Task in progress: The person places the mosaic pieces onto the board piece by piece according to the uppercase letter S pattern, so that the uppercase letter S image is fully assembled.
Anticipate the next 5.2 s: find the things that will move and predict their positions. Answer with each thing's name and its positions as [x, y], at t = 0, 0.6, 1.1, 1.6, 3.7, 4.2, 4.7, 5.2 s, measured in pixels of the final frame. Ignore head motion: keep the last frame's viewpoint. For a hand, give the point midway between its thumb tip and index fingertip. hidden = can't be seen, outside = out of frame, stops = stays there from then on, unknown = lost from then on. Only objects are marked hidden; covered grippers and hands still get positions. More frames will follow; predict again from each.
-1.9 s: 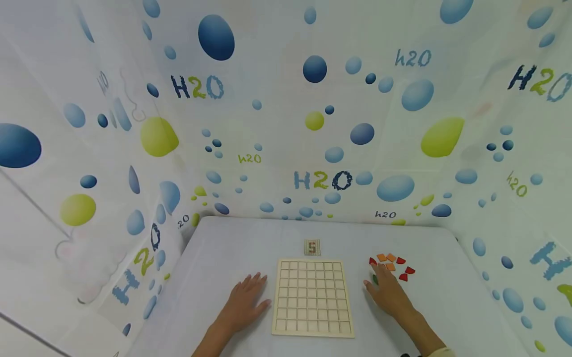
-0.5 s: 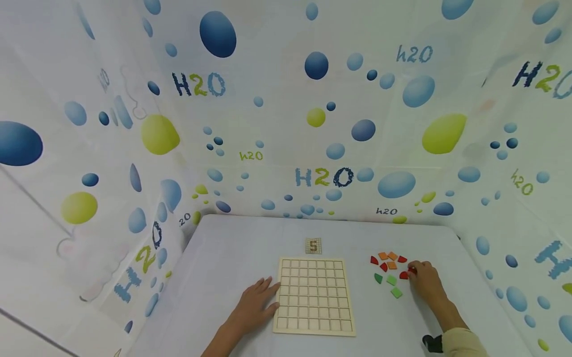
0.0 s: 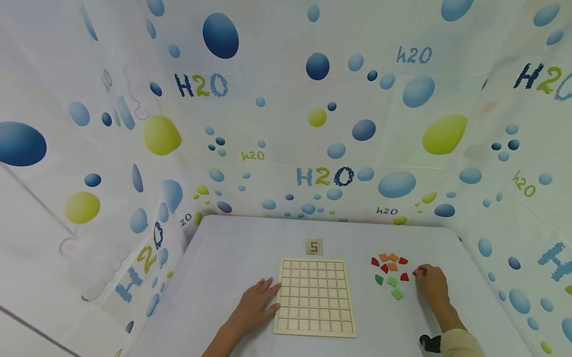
red quarter-circle mosaic piece: [416, 273] [416, 272] [391, 262] [343, 267] [322, 272] stops
right hand: [412, 271] [407, 272] [382, 262] [334, 268] [315, 277] [333, 269] [388, 265] [388, 270]

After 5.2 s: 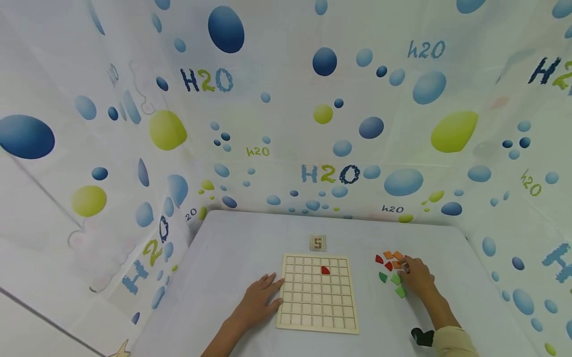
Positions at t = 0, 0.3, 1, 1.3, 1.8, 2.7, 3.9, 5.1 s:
orange square mosaic piece: [397, 265] [397, 265] [399, 265] [399, 266] [391, 262] [321, 268] [314, 272] [316, 272]
right hand: [393, 267] [392, 265] [392, 266] [392, 267] [382, 261] [313, 266] [306, 274] [399, 278]

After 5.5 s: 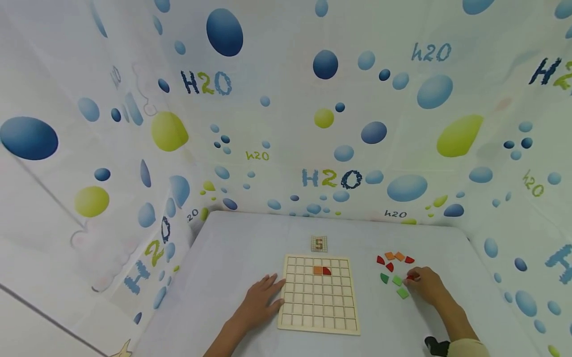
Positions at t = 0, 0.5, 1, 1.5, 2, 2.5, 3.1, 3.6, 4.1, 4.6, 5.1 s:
red quarter-circle mosaic piece: [412, 278] [410, 278] [409, 279] [401, 269] [351, 263] [321, 266] [308, 271] stops
right hand: [400, 279] [402, 280] [401, 280] [391, 271] [342, 264] [312, 266] [302, 274] [301, 273] [300, 272] [301, 272] [334, 258]

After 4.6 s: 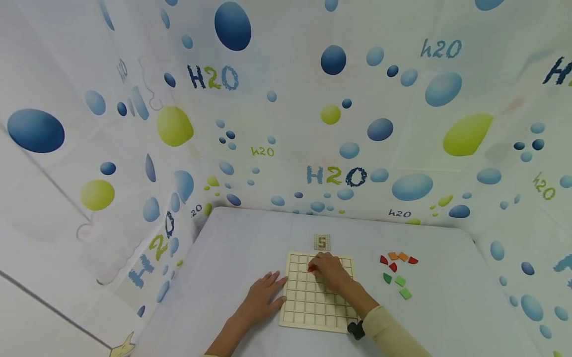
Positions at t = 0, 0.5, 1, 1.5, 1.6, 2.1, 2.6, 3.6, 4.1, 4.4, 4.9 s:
orange square mosaic piece: [403, 257] [403, 257] [403, 257] [401, 257] [402, 256] [402, 259] [400, 259] [379, 253] [335, 261] [320, 266] [311, 276]
right hand: [303, 270] [337, 257] [392, 256] [395, 257] [395, 257] [395, 259] [393, 260] [371, 252] [326, 262] [310, 267] [302, 278]

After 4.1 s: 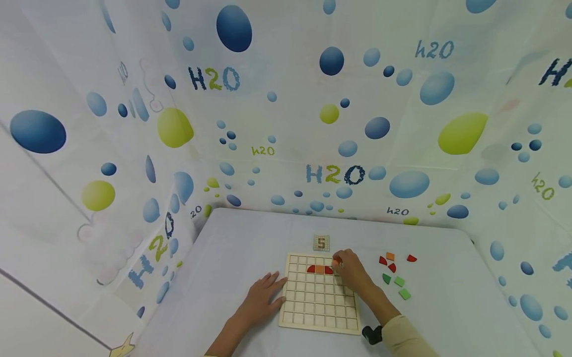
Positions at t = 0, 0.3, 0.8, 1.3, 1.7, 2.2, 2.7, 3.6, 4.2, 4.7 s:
orange square mosaic piece: [335, 262] [320, 266] [311, 276] stops
right hand: [326, 262] [310, 267] [301, 278] [301, 280] [301, 281] [311, 277] [367, 257] stops

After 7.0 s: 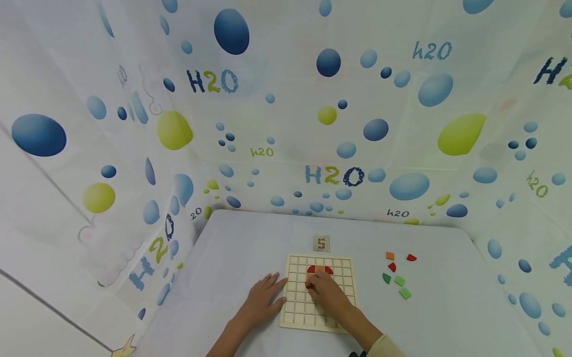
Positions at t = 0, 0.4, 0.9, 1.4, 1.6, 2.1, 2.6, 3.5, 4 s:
right hand: [301, 289] [301, 288] [303, 287] [311, 282] [326, 272] [377, 252] [382, 254] [381, 256] [372, 257]

